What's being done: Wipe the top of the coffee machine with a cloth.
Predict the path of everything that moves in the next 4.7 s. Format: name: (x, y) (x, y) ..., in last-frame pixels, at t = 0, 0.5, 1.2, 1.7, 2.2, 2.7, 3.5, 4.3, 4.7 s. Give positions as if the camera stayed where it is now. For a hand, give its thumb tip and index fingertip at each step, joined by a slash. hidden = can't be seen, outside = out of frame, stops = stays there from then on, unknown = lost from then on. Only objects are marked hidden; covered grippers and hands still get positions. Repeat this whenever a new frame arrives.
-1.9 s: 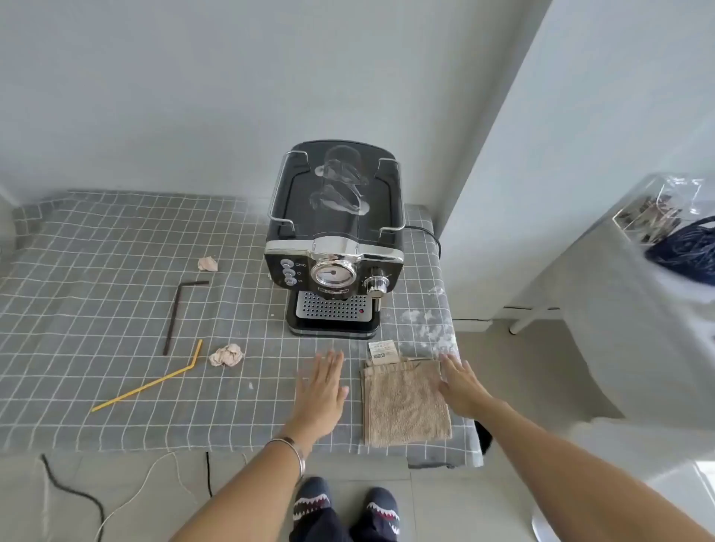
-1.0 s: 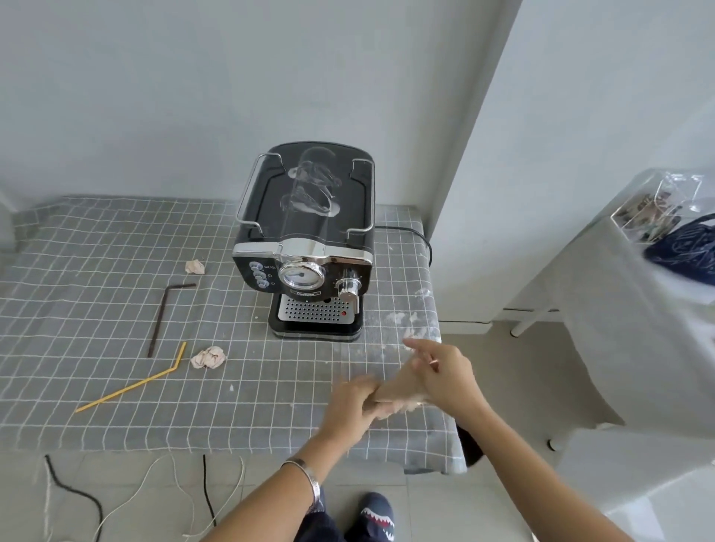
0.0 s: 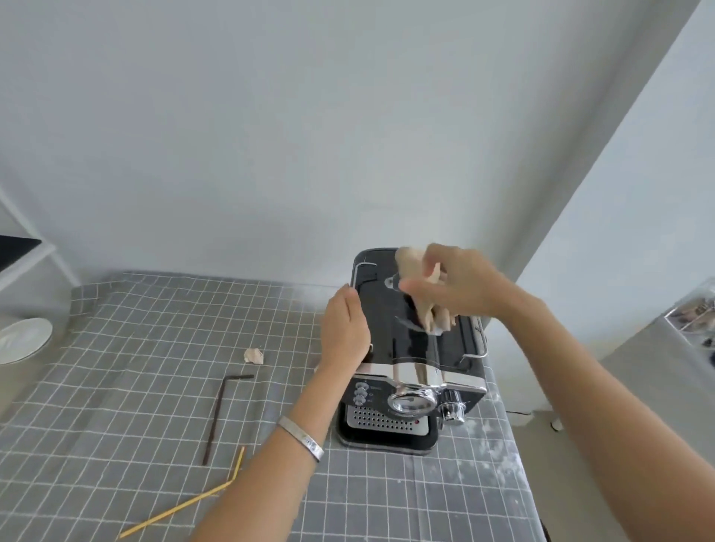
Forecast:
beige cloth: (422, 288) (398, 317) (442, 305) (426, 295) (419, 337) (405, 272) (400, 273) (401, 300) (430, 279)
left hand: (352, 289)/(364, 297) (345, 294)/(357, 313) (344, 296)/(354, 319) (345, 298)/(352, 319) (343, 294)/(359, 306) (344, 296)/(356, 312) (342, 297)/(355, 315) (345, 296)/(363, 311) (344, 298)/(356, 315)
right hand: (406, 277)/(430, 273) (383, 292)/(379, 268) (451, 264)/(426, 274) (375, 301)/(412, 263) (398, 321)/(411, 328) (388, 276)/(392, 265) (403, 265)/(411, 242) (382, 321)/(397, 275) (419, 295)/(426, 285)

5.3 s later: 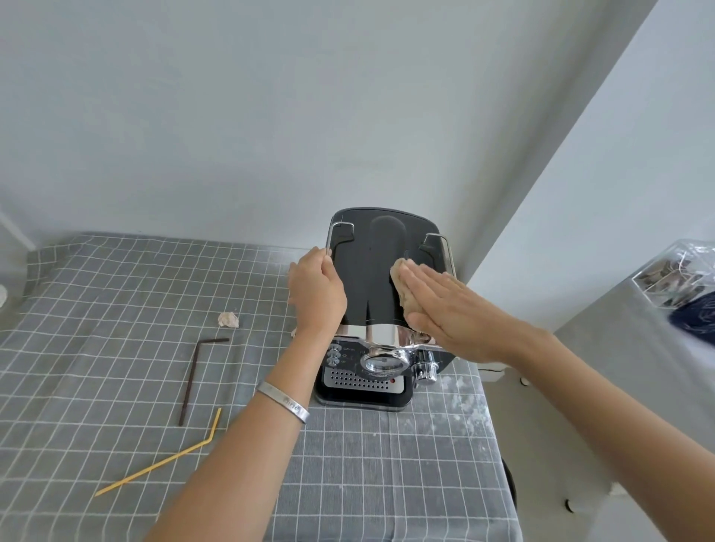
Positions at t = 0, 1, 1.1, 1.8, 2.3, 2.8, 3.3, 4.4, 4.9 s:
beige cloth: (404, 286) (403, 244) (426, 243) (390, 244) (398, 304) (376, 253) (391, 239) (409, 327) (446, 341)
left hand: (318, 259)/(332, 276) (318, 255)/(337, 269) (318, 255)/(338, 267) (319, 258)/(336, 256) (318, 256)/(340, 262) (321, 256)/(311, 235) (320, 257)/(311, 236) (320, 260)/(316, 241) (319, 261)/(317, 242)
right hand: (410, 311)/(402, 269) (373, 239)/(374, 217) (366, 236)/(365, 219) (384, 238)/(396, 229) (399, 310)/(391, 307) (342, 242)/(337, 235) (339, 239)/(340, 229) (394, 344)/(399, 322) (451, 367)/(442, 347)

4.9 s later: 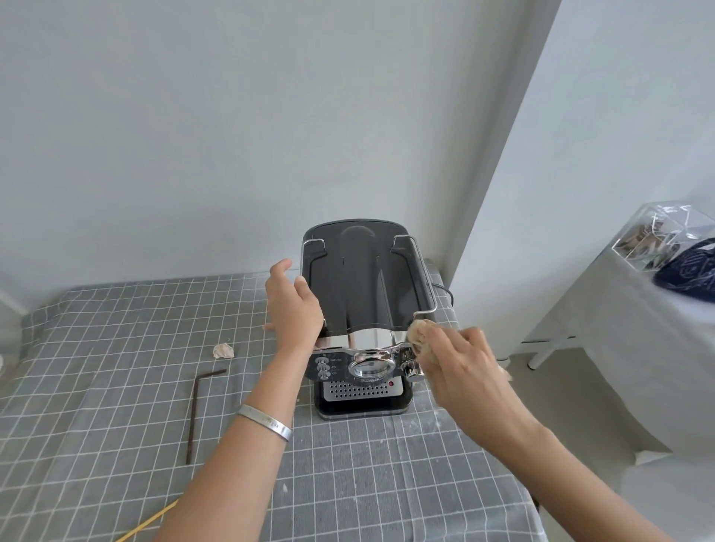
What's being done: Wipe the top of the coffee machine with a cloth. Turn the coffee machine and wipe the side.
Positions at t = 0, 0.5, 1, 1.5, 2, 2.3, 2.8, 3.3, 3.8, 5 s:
beige cloth: (422, 336) (354, 266) (404, 277) (402, 274) (410, 277) (364, 293) (474, 427) (464, 440) stops
black coffee machine: (363, 318) (363, 318) (363, 318) (363, 318) (363, 318) (363, 318) (363, 318) (363, 318) (362, 309) (391, 322)
left hand: (293, 279)/(290, 262) (294, 277)/(310, 273) (295, 280)/(298, 267) (295, 280)/(303, 266) (294, 279)/(301, 263) (294, 280)/(297, 264) (294, 278)/(296, 265) (296, 275)/(296, 259) (305, 247)/(310, 254) (400, 219)/(392, 231)
right hand: (432, 361)/(419, 343) (363, 278)/(348, 278) (352, 263)/(360, 254) (374, 250)/(385, 262) (351, 257)/(350, 251) (358, 313)/(345, 306) (477, 412)/(468, 402) (481, 311)/(465, 309) (433, 276)/(424, 278) (400, 333)/(396, 342)

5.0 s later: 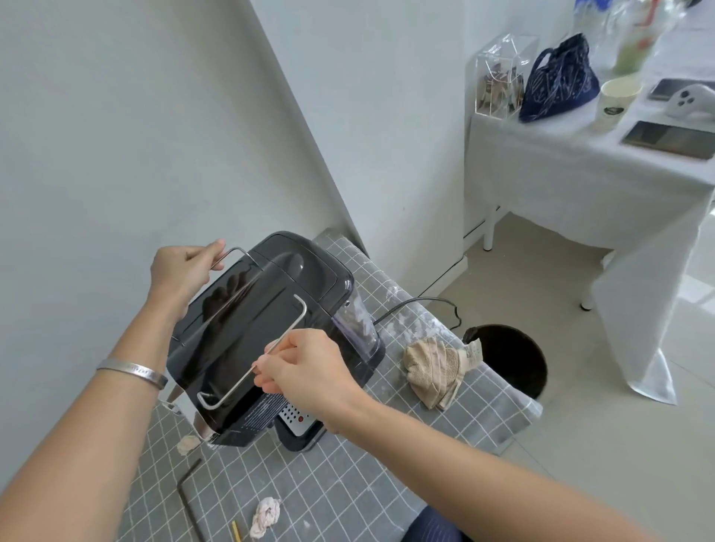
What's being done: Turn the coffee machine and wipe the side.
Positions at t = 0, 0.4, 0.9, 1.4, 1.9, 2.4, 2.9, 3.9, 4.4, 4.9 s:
beige cloth: (436, 370) (429, 378) (429, 355) (348, 303) (354, 349) (351, 297) (351, 339) (360, 326) (356, 353) (362, 360)
left hand: (223, 238)/(227, 252) (287, 256)/(281, 235) (318, 296)/(315, 259) (308, 306)/(314, 265) (308, 310)/(316, 267) (306, 306)/(314, 264) (307, 310)/(315, 267) (299, 303)/(311, 265) (298, 304)/(311, 266) (303, 303)/(319, 269)
right hand: (264, 360)/(263, 373) (417, 356)/(417, 346) (421, 334)/(417, 330) (361, 282)/(345, 292) (373, 324)/(375, 306) (356, 273)/(338, 273) (371, 312)/(369, 293) (348, 319)/(379, 300) (327, 354)/(359, 332) (337, 365)/(367, 349)

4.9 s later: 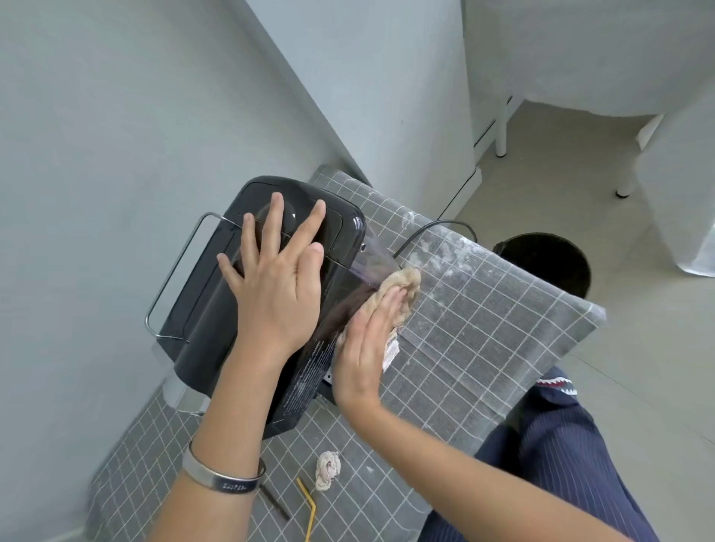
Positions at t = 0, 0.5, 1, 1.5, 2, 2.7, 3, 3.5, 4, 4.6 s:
beige cloth: (393, 300) (408, 278) (382, 235) (365, 262) (391, 286) (384, 268) (387, 322) (435, 357) stops
left hand: (309, 244)/(319, 199) (307, 240)/(320, 195) (304, 236)/(318, 191) (306, 240)/(318, 195) (305, 242)/(319, 194) (303, 238)/(317, 191) (306, 236)/(319, 191) (115, 232)/(152, 223) (173, 238)/(194, 238) (134, 269)/(149, 271)
right hand: (367, 310)/(397, 286) (404, 278)/(413, 264) (373, 256)/(394, 229) (372, 235)/(393, 211) (400, 243)/(375, 240) (398, 241)/(384, 227) (397, 311)/(388, 312) (365, 313)/(363, 332) (283, 303)/(284, 324) (240, 190)/(246, 222)

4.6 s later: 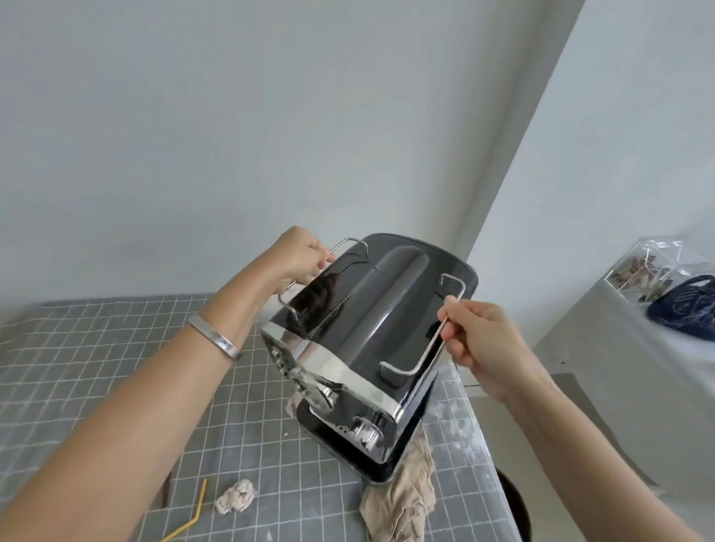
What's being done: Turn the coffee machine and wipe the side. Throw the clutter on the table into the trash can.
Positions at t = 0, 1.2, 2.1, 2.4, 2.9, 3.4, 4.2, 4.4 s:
black coffee machine: (369, 346) (378, 325) stops
brown bent straw: (168, 487) (168, 487) (168, 487) (168, 487) (168, 487) (176, 424) (161, 475) (171, 480)
crumpled paper scrap: hidden (299, 402) (299, 402) (299, 402) (294, 406) (290, 410) (247, 476) (257, 459)
left hand: (320, 255)/(330, 267) (314, 276)/(323, 279) (304, 279)/(310, 286) (237, 332)/(240, 321) (147, 464)/(150, 470) (169, 443)/(163, 448) (145, 498)/(148, 475) (166, 488)/(181, 449)
right hand: (447, 299)/(439, 319) (433, 266)/(433, 282) (424, 252)/(433, 254) (302, 261)/(304, 257) (280, 404)/(264, 389) (308, 414)/(287, 398) (232, 516)/(229, 494) (236, 494)/(241, 484)

